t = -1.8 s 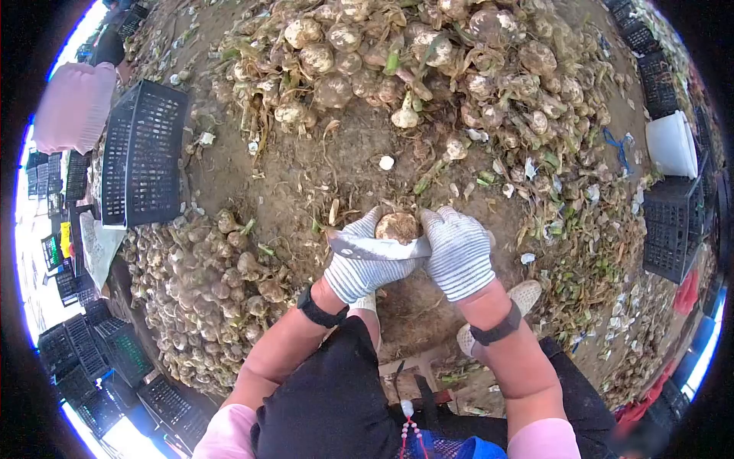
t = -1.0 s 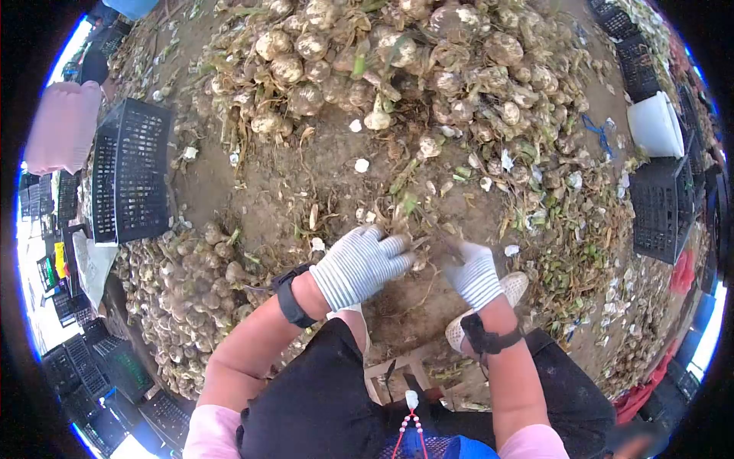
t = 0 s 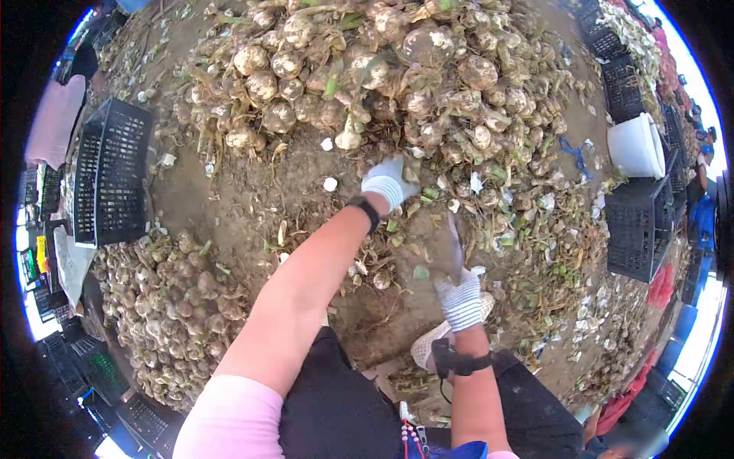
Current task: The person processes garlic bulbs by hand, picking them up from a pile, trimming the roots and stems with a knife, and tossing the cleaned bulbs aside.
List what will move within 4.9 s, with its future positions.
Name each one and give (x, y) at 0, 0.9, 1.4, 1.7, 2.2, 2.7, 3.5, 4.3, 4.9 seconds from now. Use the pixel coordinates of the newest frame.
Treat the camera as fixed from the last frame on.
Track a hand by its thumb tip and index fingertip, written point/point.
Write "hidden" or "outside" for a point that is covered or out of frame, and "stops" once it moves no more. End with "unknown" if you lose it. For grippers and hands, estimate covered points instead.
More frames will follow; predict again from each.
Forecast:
metal knife: (454, 250) (327, 293) (387, 267) (427, 259) (390, 262) (376, 245) (280, 276) (371, 267) (434, 246)
garlic bulb with green stem: (409, 170) (334, 282) (333, 272) (268, 268) hidden hidden hidden hidden hidden
pale muddy garlic bulb: (241, 138) (241, 138) (241, 138) (241, 138) (241, 138) (292, 215) (287, 255) (320, 270) hidden
left hand: (417, 191)/(397, 161) (351, 296)/(352, 273) (328, 299)/(344, 290) (277, 296)/(289, 288) (236, 157)/(225, 126) (294, 238)/(284, 198) (272, 244)/(302, 242) (316, 300)/(331, 294) (200, 282)/(168, 265)
right hand: (433, 274)/(436, 269) (367, 277)/(366, 260) (380, 276)/(382, 267) (423, 276)/(431, 268) (387, 298)/(395, 283) (375, 273)/(375, 267) (317, 261)/(317, 244) (368, 270)/(370, 267) (413, 278)/(418, 283)

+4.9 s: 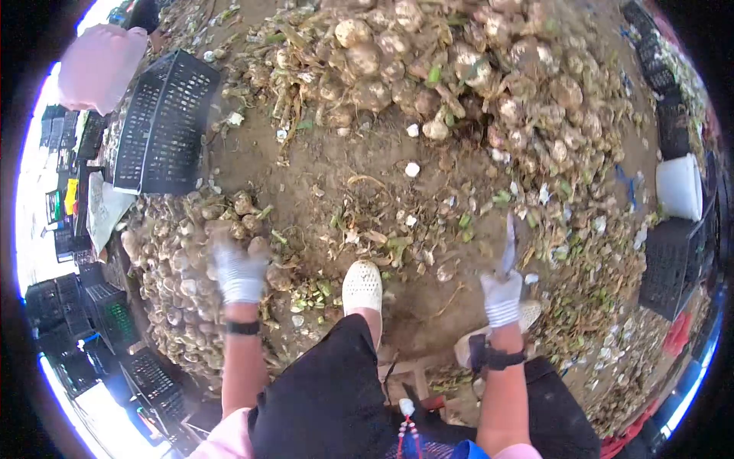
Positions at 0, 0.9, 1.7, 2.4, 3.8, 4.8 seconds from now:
metal knife: (508, 244) (511, 241) (374, 243) (374, 247) (474, 254) (378, 252)
large muddy garlic bulb: (370, 94) (387, 171) (388, 218) (378, 244) (162, 244) hidden
pale garlic bulb: hidden (394, 149) (394, 149) (394, 149) (394, 149) (391, 234)
left hand: (262, 244)/(228, 221) (389, 194)/(395, 163) (371, 204)/(389, 201) (394, 260)/(398, 235) (196, 235)/(182, 228) (378, 224)/(401, 229)
right hand: (484, 272)/(487, 278) (479, 262)/(480, 256) (415, 250)/(419, 235) (406, 249)/(410, 235) (458, 276)/(460, 272) (419, 250)/(423, 242)

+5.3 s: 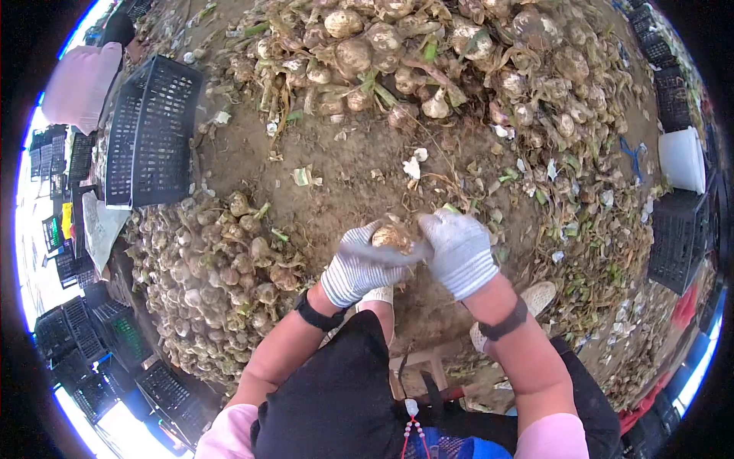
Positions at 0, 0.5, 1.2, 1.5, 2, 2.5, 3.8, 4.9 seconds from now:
metal knife: (384, 255) (468, 235) (464, 225) (487, 232) (413, 241) (397, 256) (468, 238) (388, 247)
pale garlic bulb: (390, 240) (428, 238) hidden hidden hidden hidden hidden hidden
brown rooty garlic bulb: (403, 116) (403, 116) (403, 116) (402, 108) (426, 226) (413, 237) (196, 242) hidden
tan garlic bulb: (359, 100) (359, 100) (359, 100) (356, 106) (329, 164) (329, 164) (329, 164) (400, 236)
left hand: (405, 265)/(409, 242) (420, 279)/(445, 260) (308, 191)/(296, 151) (410, 143)/(410, 112) (402, 205)/(423, 215) (403, 218)/(426, 228) (215, 230)/(198, 215) (400, 241)/(425, 235)
right hand: (436, 226)/(437, 217) (465, 254)/(463, 244) (455, 251)/(458, 243) (473, 254)/(474, 245) (458, 243)/(461, 237) (444, 237)/(443, 222) (466, 262)/(466, 255) (432, 235)/(431, 220)

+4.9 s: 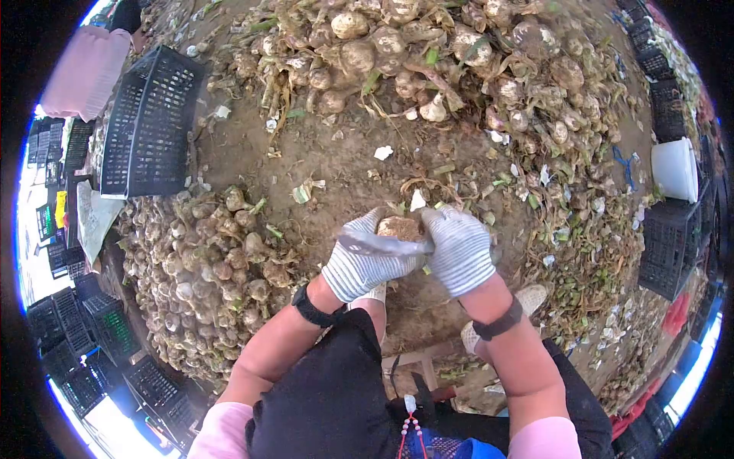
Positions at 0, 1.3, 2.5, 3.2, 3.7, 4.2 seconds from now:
metal knife: (384, 243) hidden (540, 149) (527, 200) (505, 222) (449, 222)
small garlic bulb with stem: hidden hidden hidden (398, 170) (415, 166) (397, 208)
left hand: (397, 236)/(421, 231) (144, 335)/(120, 332) (388, 98)/(365, 76) (393, 207)/(410, 167) (408, 201)/(422, 162) (417, 229)/(398, 189)
right hand: (428, 232)/(427, 218) (656, 177)/(655, 152) (516, 187)/(513, 177) (505, 235)/(506, 232) (499, 236)/(496, 223) (471, 237)/(477, 234)

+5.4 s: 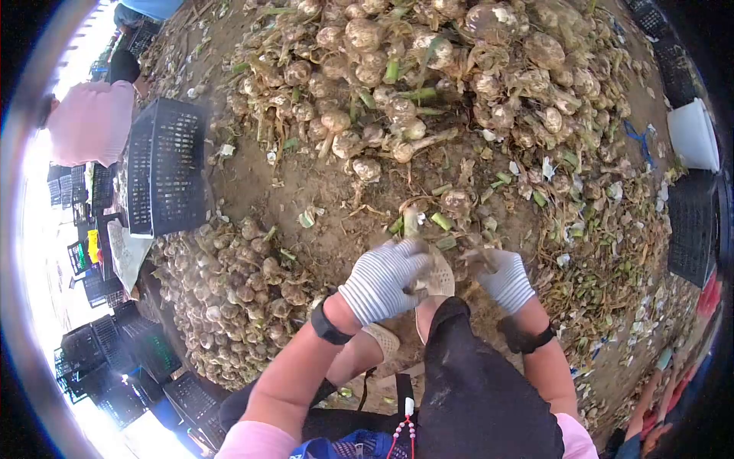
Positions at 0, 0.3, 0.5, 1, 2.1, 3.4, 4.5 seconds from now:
metal knife: (478, 259) (451, 247) (471, 242) (515, 231) (432, 217) (472, 230) (392, 258)
small garlic bulb with stem: (411, 250) (420, 255) (279, 251) hidden hidden hidden hidden
muddy garlic bulb: (455, 204) (455, 204) (455, 204) (461, 186) (422, 258) hidden hidden
mottled garlic bulb: (366, 170) (366, 170) (366, 170) (366, 170) (366, 170) (366, 170) (409, 236)
left hand: (421, 296)/(430, 261) (413, 290)/(429, 282) (292, 282)/(300, 266) (442, 214)/(467, 186) (429, 262)/(434, 241) (357, 210)/(321, 184) (411, 240)/(427, 226)
right hand: (471, 269)/(472, 260) (454, 258)/(453, 247) (495, 269)/(498, 260) (503, 256)/(505, 246) (475, 229)/(476, 221) (466, 253)/(467, 245) (440, 237)/(437, 221)

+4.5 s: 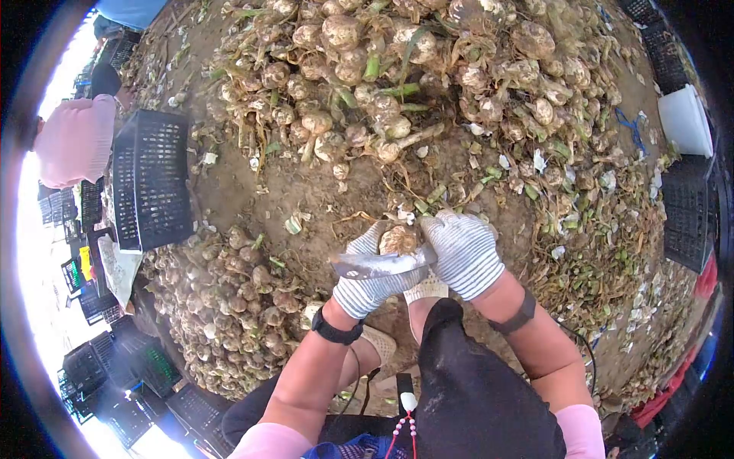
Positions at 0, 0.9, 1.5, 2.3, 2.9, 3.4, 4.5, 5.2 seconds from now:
metal knife: (382, 264) (502, 251) (485, 252) (450, 234) (402, 258) (463, 248) (501, 228) (389, 254)
mottled garlic bulb: (398, 241) (269, 265) hidden hidden hidden hidden hidden hidden
long-stemmed garlic bulb: (388, 151) (388, 151) (397, 172) (408, 218) (418, 241) (421, 257) hidden hidden
round garlic bulb with green stem: (384, 109) (384, 109) (384, 109) (384, 109) (384, 109) (384, 109) (385, 138) (403, 230)
small pale garlic bulb with green stem: (397, 126) (397, 126) (397, 126) (397, 126) (397, 126) (397, 126) (414, 136) (418, 143)
left hand: (401, 246)/(417, 229) (289, 304)/(294, 278) (406, 175)/(383, 166) (421, 237)/(404, 202) (437, 269)/(433, 243) (418, 285)/(434, 275) (393, 141)/(364, 149) (378, 207)/(425, 216)
right hand: (431, 240)/(427, 223) (494, 256)/(496, 252) (477, 265)/(481, 255) (469, 248)/(474, 241) (447, 239)/(449, 229) (463, 256)/(465, 248) (488, 257)/(489, 248) (434, 235)/(436, 225)

